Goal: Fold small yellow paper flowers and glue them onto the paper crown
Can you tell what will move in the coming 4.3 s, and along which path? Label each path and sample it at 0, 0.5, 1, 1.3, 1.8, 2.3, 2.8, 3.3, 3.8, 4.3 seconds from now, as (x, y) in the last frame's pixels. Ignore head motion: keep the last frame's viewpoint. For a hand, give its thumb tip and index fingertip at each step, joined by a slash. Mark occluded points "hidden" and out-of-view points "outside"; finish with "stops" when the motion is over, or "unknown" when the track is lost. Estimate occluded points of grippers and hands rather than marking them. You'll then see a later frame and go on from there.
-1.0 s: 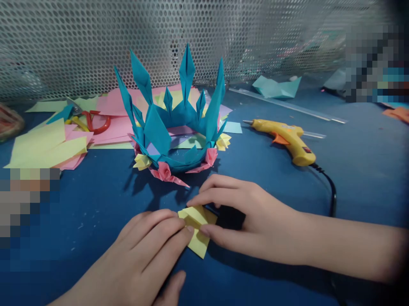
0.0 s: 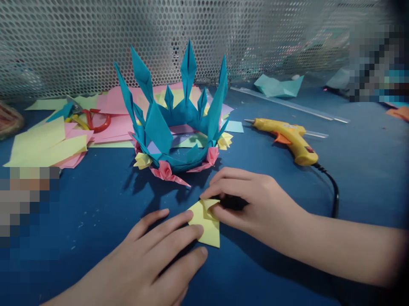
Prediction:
left hand: (170, 253)/(206, 255) (183, 262)/(206, 259) (172, 257)/(206, 257) (175, 258)/(208, 254) (175, 258)/(207, 258) (174, 258)/(207, 253) (172, 257)/(207, 240) (170, 257)/(196, 221) (167, 260)/(200, 225) (168, 255)/(200, 226)
right hand: (214, 199)/(204, 203) (213, 209)/(205, 215) (216, 211)/(208, 215) (219, 214)/(209, 217) (233, 227)/(207, 224) (236, 217)/(218, 224) (222, 240)/(230, 222) (214, 236)/(198, 226) (207, 253)/(214, 230) (213, 220)/(213, 224)

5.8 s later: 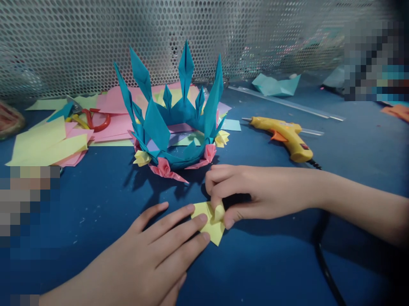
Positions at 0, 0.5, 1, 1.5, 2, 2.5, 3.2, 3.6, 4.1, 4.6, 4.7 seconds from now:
small folded yellow paper: (210, 220) (210, 221) (210, 221) (211, 220) (206, 207) stops
left hand: (181, 257)/(212, 240) (184, 258)/(213, 242) (184, 260)/(211, 243) (184, 254)/(211, 240) (179, 249)/(206, 230) (176, 254)/(206, 232) (174, 256)/(210, 236) (175, 252)/(209, 238) (181, 254)/(209, 236) (182, 255)/(213, 234) (182, 255)/(212, 236)
right hand: (223, 226)/(223, 222) (222, 217)/(222, 221) (220, 213)/(223, 214) (217, 208)/(225, 211) (220, 211)/(224, 218) (209, 218)/(217, 225) (209, 208)/(223, 219) (209, 211)/(219, 209) (211, 200)/(221, 211) (215, 222)/(212, 197) (210, 204)/(215, 196)

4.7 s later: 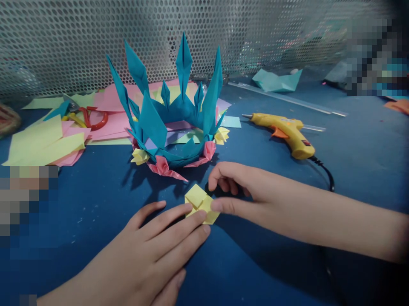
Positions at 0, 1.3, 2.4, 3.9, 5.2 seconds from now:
small folded yellow paper: (202, 206) (203, 202) (198, 219) (195, 217) (202, 215)
left hand: (181, 255)/(212, 235) (169, 251)/(201, 213) (171, 245)/(203, 229) (186, 268)/(205, 246) (171, 246)/(196, 220)
right hand: (210, 203)/(214, 194) (212, 212)/(211, 199) (210, 201)/(206, 211) (221, 221)/(208, 225) (202, 209)/(204, 215)

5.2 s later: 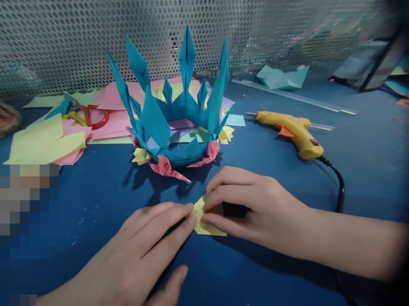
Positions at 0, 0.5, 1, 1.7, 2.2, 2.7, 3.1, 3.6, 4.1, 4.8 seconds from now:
left hand: (174, 250)/(200, 223) (177, 249)/(201, 225) (170, 252)/(198, 237) (170, 255)/(200, 241) (183, 252)/(203, 237) (174, 263)/(207, 247) (195, 274)/(208, 250) (188, 266)/(207, 243) (189, 268)/(205, 243) (167, 249)/(187, 236)
right hand: (206, 211)/(208, 217) (204, 215)/(206, 211) (206, 219)/(202, 226) (207, 226)/(205, 230) (210, 225)/(215, 228) (211, 209)/(203, 214) (209, 207)/(201, 211) (216, 208)/(207, 219) (218, 214)/(213, 224) (212, 218)/(215, 230)

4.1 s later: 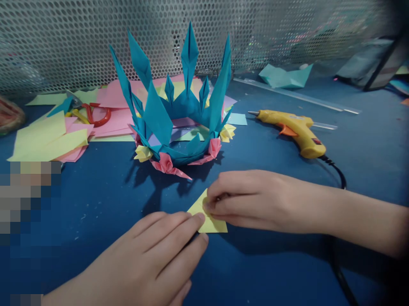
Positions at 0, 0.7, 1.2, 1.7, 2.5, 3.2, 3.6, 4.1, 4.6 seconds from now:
small folded yellow paper: (207, 214) (201, 211) (195, 212) (199, 215) (194, 243) (196, 222) stops
left hand: (190, 264)/(206, 240) (168, 245)/(188, 232) (157, 245)/(178, 219) (156, 272)/(195, 256) (166, 240)/(202, 223) (176, 246)/(204, 229) (173, 245)/(202, 231) (167, 245)/(200, 229) (167, 247)/(202, 229)
right hand: (219, 211)/(214, 221) (213, 215)/(215, 227) (197, 207)/(195, 199) (204, 224)/(204, 187) (206, 218)/(193, 198) (205, 213)/(195, 207) (216, 207)/(208, 216) (230, 225)/(220, 230) (222, 217)/(212, 219)

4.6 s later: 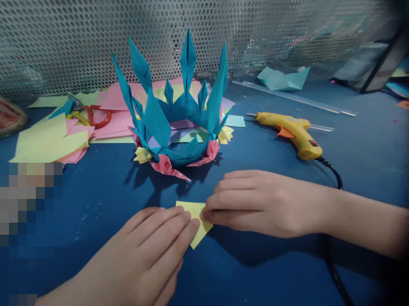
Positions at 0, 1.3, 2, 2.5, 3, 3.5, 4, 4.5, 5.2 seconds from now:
left hand: (166, 247)/(200, 229) (168, 242)/(192, 226) (167, 240)/(190, 224) (162, 238)/(189, 228) (163, 233)/(183, 225) (161, 251)/(183, 240) (163, 255)/(179, 243) (165, 252)/(180, 240) (166, 252)/(189, 236)
right hand: (219, 217)/(210, 219) (208, 204)/(210, 212) (208, 211)/(196, 221) (205, 215)/(193, 216) (205, 220)/(188, 222) (201, 232)/(182, 226) (205, 246)/(183, 240) (203, 233)/(185, 228) (200, 214)/(191, 211)

